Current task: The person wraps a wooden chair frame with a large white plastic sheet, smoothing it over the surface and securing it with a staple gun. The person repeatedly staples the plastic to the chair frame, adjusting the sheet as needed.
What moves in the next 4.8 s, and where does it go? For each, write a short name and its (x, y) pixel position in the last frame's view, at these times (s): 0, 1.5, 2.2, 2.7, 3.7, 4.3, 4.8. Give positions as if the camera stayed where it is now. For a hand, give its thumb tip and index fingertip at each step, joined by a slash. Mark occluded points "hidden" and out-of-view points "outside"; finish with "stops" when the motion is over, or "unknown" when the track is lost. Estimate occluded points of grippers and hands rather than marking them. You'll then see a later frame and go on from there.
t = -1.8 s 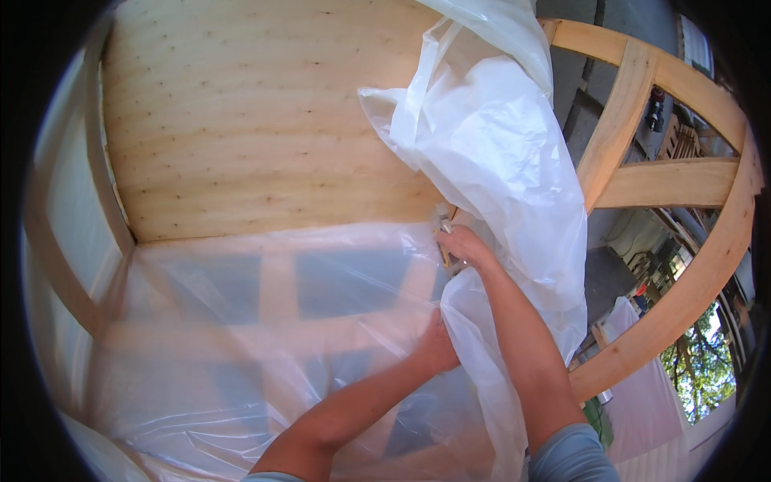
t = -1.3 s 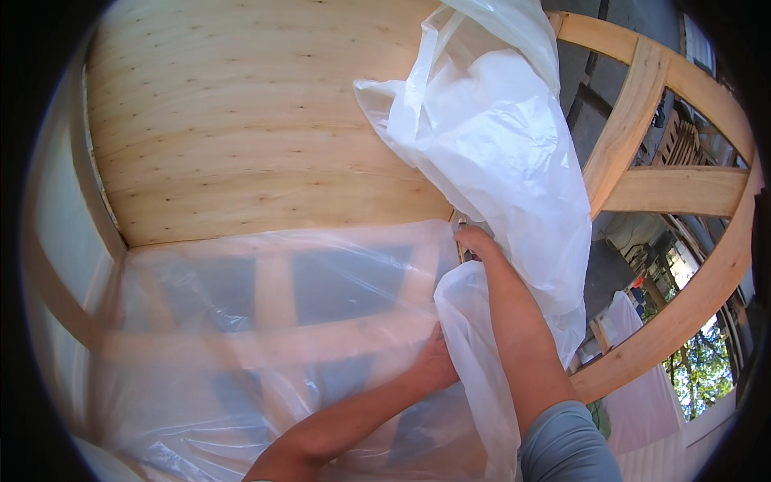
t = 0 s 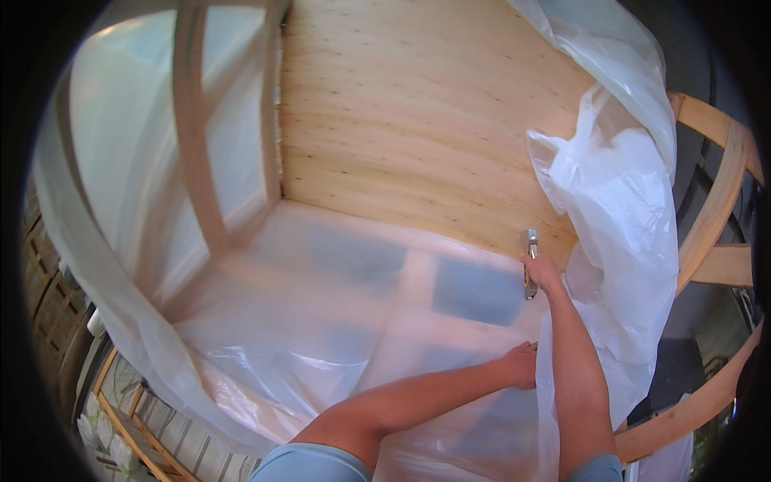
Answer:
metal staple gun with yellow grip: (530, 263) (253, 263) (194, 348) (217, 325) outside outside (416, 462)
large white plastic sheet: (398, 319) (197, 320) (176, 320) (188, 340) (354, 431) (368, 388) (361, 366)
left hand: (543, 378)/(548, 367) (179, 402)/(169, 385) (181, 404)/(172, 390) (181, 403)/(170, 386) outside outside/(403, 477) (405, 472)/(412, 455)
right hand: (522, 256)/(530, 269) (234, 255)/(262, 260) (173, 345)/(207, 343) (210, 323)/(229, 333) outside outside (394, 467)/(434, 469)

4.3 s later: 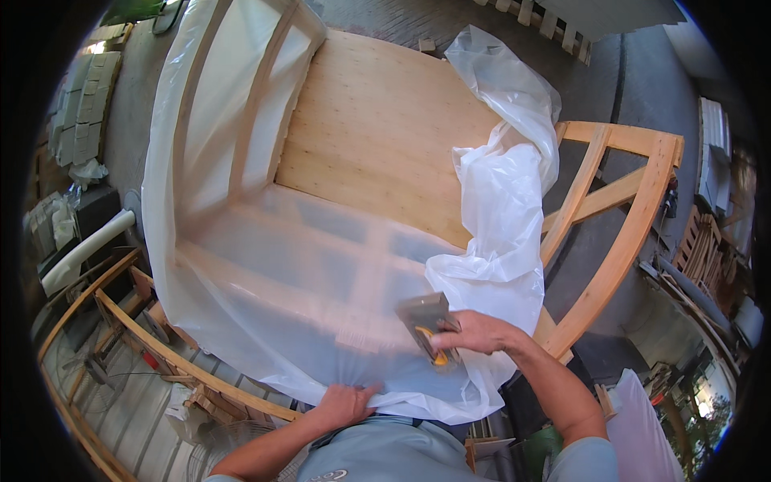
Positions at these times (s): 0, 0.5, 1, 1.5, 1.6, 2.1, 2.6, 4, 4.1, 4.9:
metal staple gun with yellow grip: (430, 327) (396, 323) (410, 256) (399, 265) (402, 260) (497, 269) (542, 326) (587, 389) (596, 379) (514, 343)
large white plastic sheet: (349, 289) (341, 280) (348, 275) (344, 277) (342, 274) (352, 281) (392, 317) (464, 306) (460, 315) (462, 348)
left hand: (374, 410)/(378, 385) (378, 385)/(383, 362) (381, 381)/(380, 360) (381, 377)/(380, 355) (380, 376)/(377, 353) (392, 379)/(387, 354) (407, 389)/(401, 370) (493, 326)/(478, 321) (494, 328)/(481, 326) (553, 422)/(556, 408)
right hand: (433, 341)/(435, 341) (382, 324)/(410, 337) (397, 244)/(409, 261) (385, 254)/(397, 265) (393, 247)/(401, 262) (490, 277)/(500, 282) (540, 331)/(535, 325) (585, 398)/(580, 391) (594, 387)/(590, 381) (524, 357)/(525, 344)

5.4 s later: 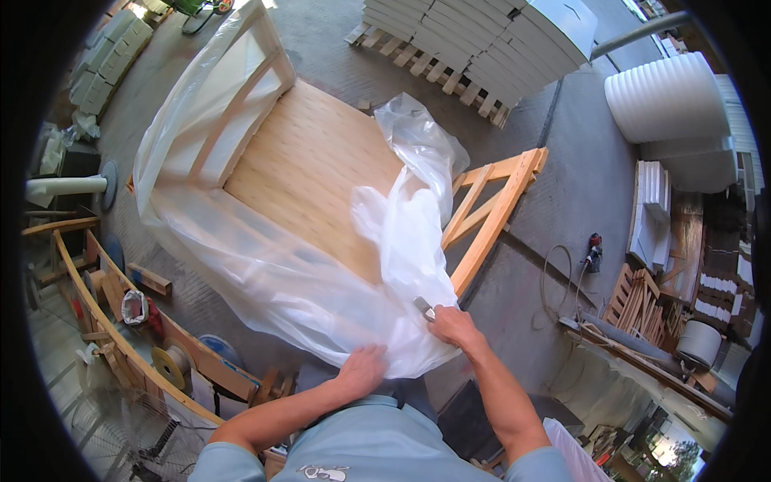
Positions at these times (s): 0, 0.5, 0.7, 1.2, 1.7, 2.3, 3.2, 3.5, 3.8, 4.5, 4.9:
metal staple gun with yellow grip: (426, 311) (400, 272) (349, 276) (417, 259) (418, 225) (373, 288) (400, 319) (400, 314) (396, 322) (390, 310) (421, 358)
large white plastic sheet: (331, 295) (322, 292) (305, 296) (329, 298) (329, 299) (310, 286) (323, 293) (326, 294) (325, 295) (334, 307) (335, 308)
left hand: (384, 371)/(385, 360) (396, 383)/(399, 372) (401, 387)/(404, 375) (379, 385)/(376, 374) (405, 392)/(404, 385) (402, 402)/(406, 396) (404, 402)/(408, 401) (403, 406)/(403, 405) (402, 412)/(404, 410) stops
right hand: (431, 324)/(439, 318) (398, 289)/(405, 288) (350, 271)/(345, 279) (417, 270)/(423, 269) (420, 237)/(429, 233) (372, 270)/(372, 277) (385, 307)/(389, 312) (392, 302)/(395, 309) (391, 309)/(392, 315) (382, 300)/(386, 312) (408, 344)/(418, 359)

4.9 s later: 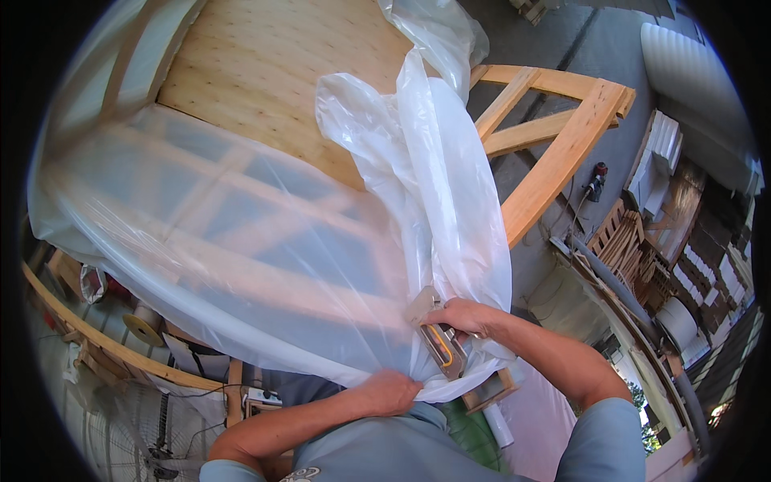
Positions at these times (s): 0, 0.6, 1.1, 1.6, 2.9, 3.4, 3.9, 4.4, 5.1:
metal staple gun with yellow grip: (437, 334) (462, 289) (505, 311) (421, 371) (425, 365) (427, 362) (431, 360) (439, 356) (442, 352)
large white plastic sheet: (313, 247) (314, 247) (299, 251) (297, 244) stops
left hand: (410, 405)/(409, 393) (394, 389)/(392, 365) (414, 395)/(414, 384) (412, 358)/(409, 352) (416, 320)/(409, 318) (397, 296)/(389, 300) (414, 321)/(408, 307) (418, 330)/(420, 323) (369, 338)/(358, 331)
right hand: (422, 319)/(432, 330) (467, 293)/(455, 303) (513, 307)/(504, 307) (421, 366)/(415, 369) (420, 369)/(418, 370) (421, 368)/(419, 370) (426, 366)/(424, 365) (435, 362)/(431, 362) (438, 359)/(435, 360)

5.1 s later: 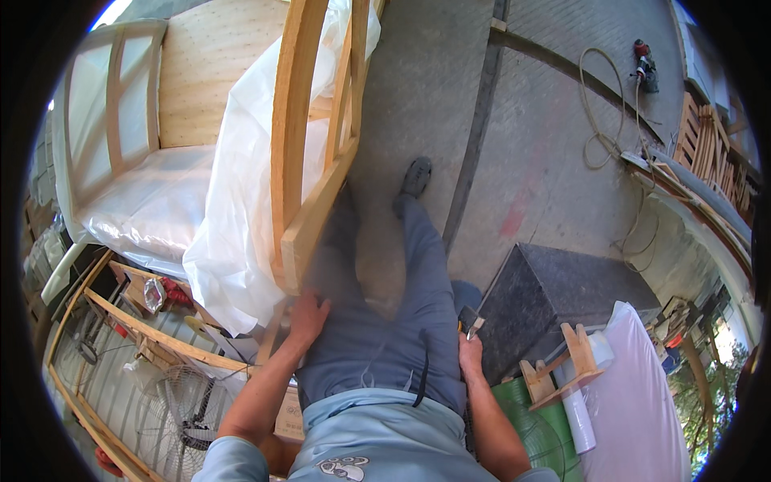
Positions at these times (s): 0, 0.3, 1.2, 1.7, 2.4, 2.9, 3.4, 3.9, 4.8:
metal staple gun with yellow grip: (469, 323) (468, 324) (477, 300) (511, 269) (574, 114) outside hidden hidden hidden
large white plastic sheet: (211, 211) (211, 211) (211, 211) (211, 211) (211, 211) (249, 178) (293, 144) (176, 133) (117, 114)
left hand: (328, 300)/(317, 293) (329, 295)/(316, 291) (324, 301)/(319, 292) (247, 237)/(255, 216) (311, 132)/(319, 136) (270, 124)/(265, 135) (280, 124)/(264, 138) outside/(249, 3) unknown
right hand: (461, 332)/(461, 335) (459, 332)/(459, 336) (468, 309)/(467, 313) (503, 271)/(508, 278) (570, 111)/(567, 123) outside unknown

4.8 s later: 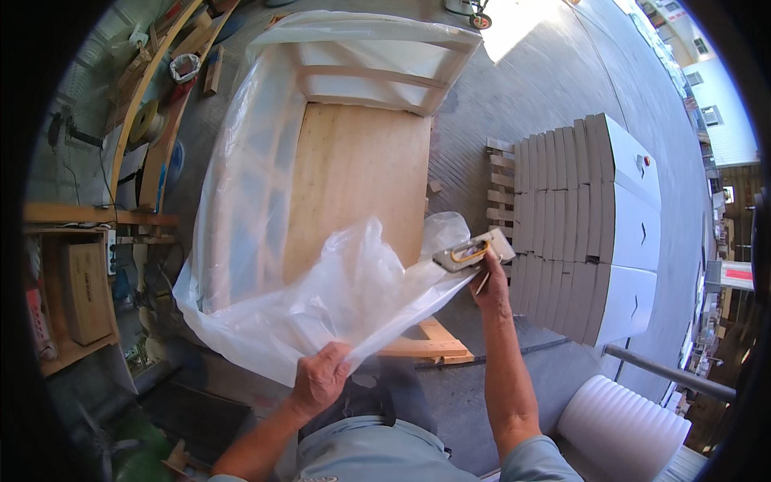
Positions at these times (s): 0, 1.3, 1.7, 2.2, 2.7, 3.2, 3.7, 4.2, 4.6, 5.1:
metal staple gun with yellow grip: (473, 252) (568, 419) (530, 450) (513, 471) (511, 399) (417, 298) (432, 281) (400, 266) stops
large white plastic sheet: (301, 295) (360, 332) (341, 330) (327, 336) (310, 333) (324, 301) (330, 337) (335, 343) (346, 325) (332, 341)
left hand: (347, 360)/(349, 350) (383, 422)/(381, 414) (377, 441)/(377, 437) (357, 423)/(348, 422) (348, 422)/(343, 418) (338, 329)/(339, 321) (314, 296)/(308, 295) (303, 293)/(296, 289) (292, 295)/(284, 291) (290, 303)/(282, 298)
right hand: (492, 251)/(480, 246) (580, 428)/(581, 418) (542, 451)/(539, 445) (505, 465)/(504, 469) (509, 393)/(516, 396) (429, 302)/(430, 303) (437, 286)/(439, 285) (416, 289)/(425, 289) (454, 298)/(458, 301) (441, 307)/(443, 304)

